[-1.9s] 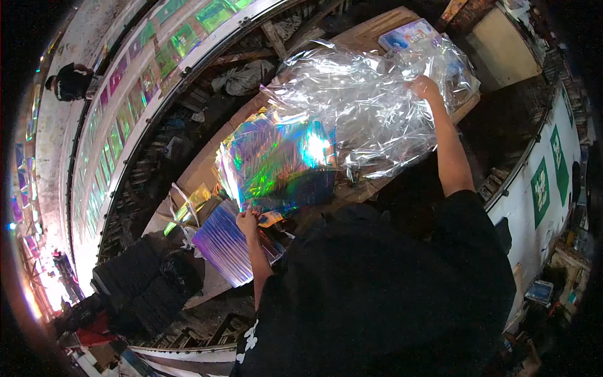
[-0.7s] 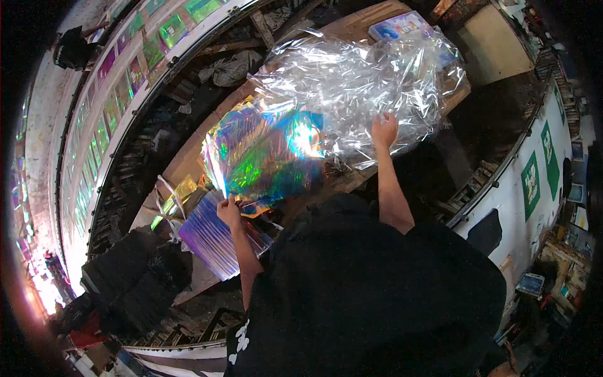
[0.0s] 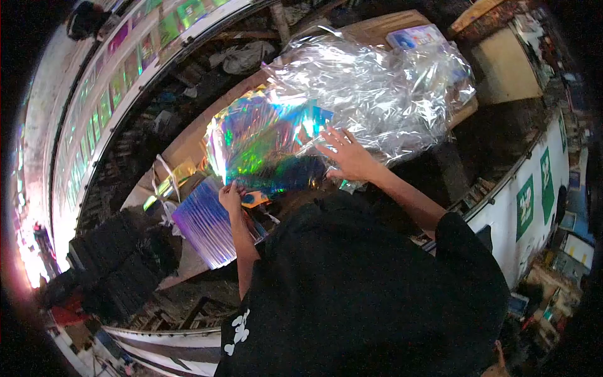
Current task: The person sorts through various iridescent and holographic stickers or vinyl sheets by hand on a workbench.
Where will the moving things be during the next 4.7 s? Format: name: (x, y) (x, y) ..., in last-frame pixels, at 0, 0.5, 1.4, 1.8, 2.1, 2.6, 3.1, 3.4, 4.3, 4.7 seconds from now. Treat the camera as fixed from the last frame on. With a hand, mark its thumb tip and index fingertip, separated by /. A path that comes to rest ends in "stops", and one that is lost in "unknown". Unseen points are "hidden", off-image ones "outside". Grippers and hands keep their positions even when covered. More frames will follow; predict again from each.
crumpled clear plastic film bundle: (372, 94) (372, 98) (362, 98) (365, 95) (366, 97) (366, 95) (365, 98) (361, 100) (373, 100) (367, 95)
left hand: (233, 180)/(231, 184) (235, 184)/(234, 186) (268, 175)/(252, 161) (268, 178)/(253, 162) (266, 180)/(253, 163) (256, 187)/(245, 179) (249, 218)/(219, 223) (245, 223)/(221, 224) (228, 233)/(228, 234) (229, 233)/(228, 237)
right hand: (331, 172)/(321, 142) (374, 124)/(383, 91) (371, 109)/(371, 93) (399, 105)/(401, 96) (407, 92)/(409, 81) (411, 80)/(414, 74) (378, 93)/(369, 85) (364, 93)/(358, 85) (373, 100)/(375, 91) (435, 87)/(457, 92)

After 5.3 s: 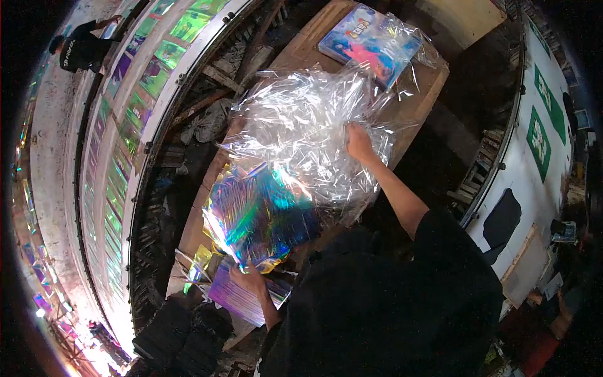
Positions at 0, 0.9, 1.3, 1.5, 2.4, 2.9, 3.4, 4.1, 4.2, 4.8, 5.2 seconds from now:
crumpled clear plastic film bundle: (306, 132) (312, 145) (323, 126) (320, 124) (307, 120) (301, 136) (288, 130) (283, 125) stops
keys with brown furry tail keychain: hidden hidden hidden hidden hidden hidden hidden hidden hidden (338, 135) (337, 115)
left hand: (250, 261)/(239, 264) (334, 225)/(320, 203) (338, 169)/(334, 142) (340, 168)/(331, 144) (339, 164)/(328, 146) (335, 187)/(323, 197) (326, 155)/(330, 163) (317, 165)/(324, 169) (335, 168)/(306, 171) (314, 147)/(295, 137) (313, 138)/(299, 136)
right hand: (348, 139)/(347, 125) (342, 152)/(351, 138) (376, 104)/(372, 92) (412, 43)/(423, 27) (350, 136)/(338, 106) (336, 147)/(315, 138) (357, 179)/(327, 165) (345, 141)/(333, 135) (337, 136)/(329, 131) (306, 137)/(299, 130) (320, 138)/(309, 127)

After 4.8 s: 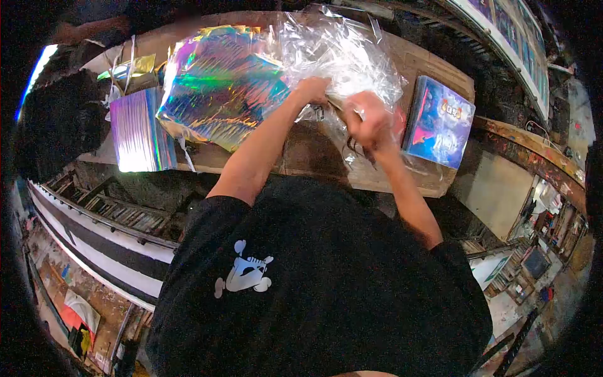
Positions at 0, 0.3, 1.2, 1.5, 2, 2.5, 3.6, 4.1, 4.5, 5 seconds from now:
crumpled clear plastic film bundle: (334, 64) (336, 65) (337, 85) (339, 78) (351, 81) (339, 83) (339, 81) (339, 81) (338, 81) (327, 96)
keys with brown furry tail keychain: (356, 137) (368, 120) (394, 174) (427, 173) stops
left hand: (326, 110)/(325, 85) (333, 103)/(327, 87) (328, 96)/(319, 74) (326, 97)/(317, 75) (330, 105)/(326, 100) (334, 135)/(335, 108) (303, 123)/(316, 104) (318, 106)/(330, 91) (323, 111)/(328, 95) (324, 118)/(321, 101)
right hand: (346, 113)/(350, 102) (341, 116)/(349, 102) (406, 182)/(410, 180) (438, 177)/(442, 177) (350, 142)/(348, 125) (326, 123)/(325, 124) (333, 120)/(339, 114) (344, 106)/(361, 77) (338, 85)/(357, 57) (337, 118)/(336, 90)

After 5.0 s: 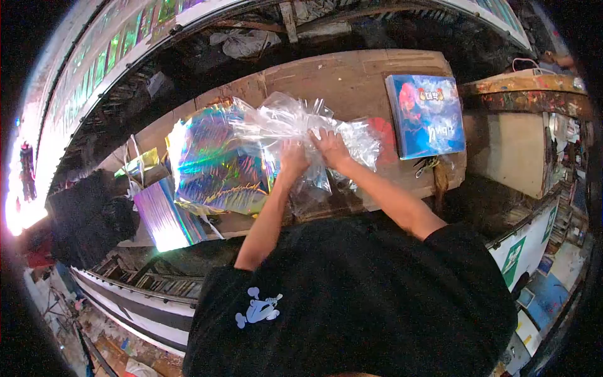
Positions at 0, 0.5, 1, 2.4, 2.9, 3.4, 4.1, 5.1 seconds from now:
crumpled clear plastic film bundle: (306, 139) (305, 153) (313, 165) (300, 208) (316, 191) (324, 215) (306, 192) (267, 185)
left hand: (311, 161)/(304, 146) (314, 152)/(314, 155) (312, 170)/(309, 170) (308, 180)/(310, 166) (331, 172)/(332, 157) (315, 231)/(307, 217) (319, 175)/(306, 145) (369, 58)/(371, 29)
right hand: (325, 155)/(312, 131) (311, 171)/(310, 155) (337, 177)/(342, 157) (304, 156)/(290, 155) (348, 169)/(319, 169) (383, 224)/(372, 203) (303, 201)/(302, 181) (311, 80)/(316, 71)

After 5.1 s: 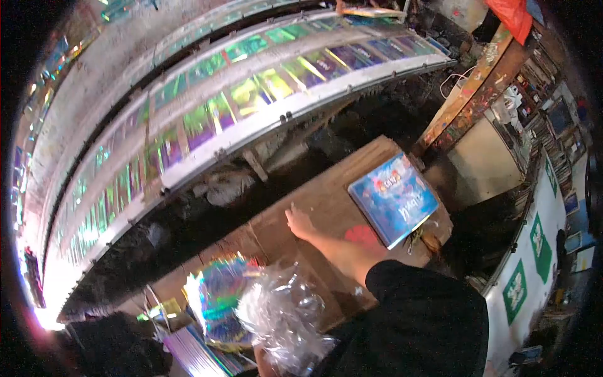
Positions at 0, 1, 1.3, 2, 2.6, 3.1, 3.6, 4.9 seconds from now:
crumpled clear plastic film bundle: (281, 319) (322, 286) (322, 288) (335, 300) (328, 284) (359, 296) (351, 294) (330, 294)
left hand: (319, 199)/(313, 170) (343, 142)/(340, 104) (330, 137)/(325, 90) (363, 249)/(362, 209) (345, 298)/(346, 262) (355, 325)/(348, 299) (341, 317)/(316, 296) (303, 325)/(277, 311)
right hand: (288, 220)/(290, 211) (328, 272)/(328, 267) (325, 265)/(321, 259) (372, 306)/(361, 298) (360, 271)/(361, 275) (345, 322)/(340, 320) (362, 345)/(353, 344) (375, 326)/(372, 312)

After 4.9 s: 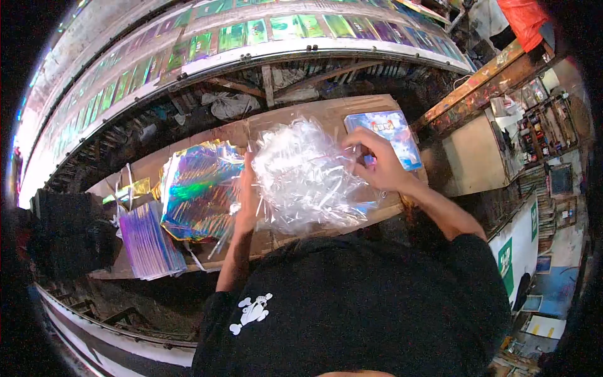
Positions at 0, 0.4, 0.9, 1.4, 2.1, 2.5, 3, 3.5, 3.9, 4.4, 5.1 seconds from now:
crumpled clear plastic film bundle: (303, 177) (305, 175) (305, 169) (297, 163) (282, 140) (293, 167) (320, 164) (315, 130) (314, 137) (314, 137) (325, 131)
small clear plastic film scrap: hidden hidden hidden hidden hidden hidden hidden (278, 184) (259, 189) (277, 215) hidden
left hand: (271, 180)/(254, 154) (305, 181)/(291, 154) (302, 170)/(275, 141) (290, 168)/(294, 156) (280, 165)/(290, 161) (290, 160)/(299, 160) (309, 171)/(304, 167) (255, 246)/(247, 244) (231, 251)/(224, 245) (285, 232)/(289, 205) (319, 138)/(318, 136)
right hand: (345, 171)/(346, 153) (344, 196)/(349, 180) (337, 176)/(347, 160) (345, 177)/(351, 167) (334, 178)/(338, 176) (376, 151)/(388, 136) (334, 176)/(341, 156) (321, 177)/(327, 164) (270, 201)/(272, 195) (299, 231)/(300, 223) (349, 142)/(352, 136)

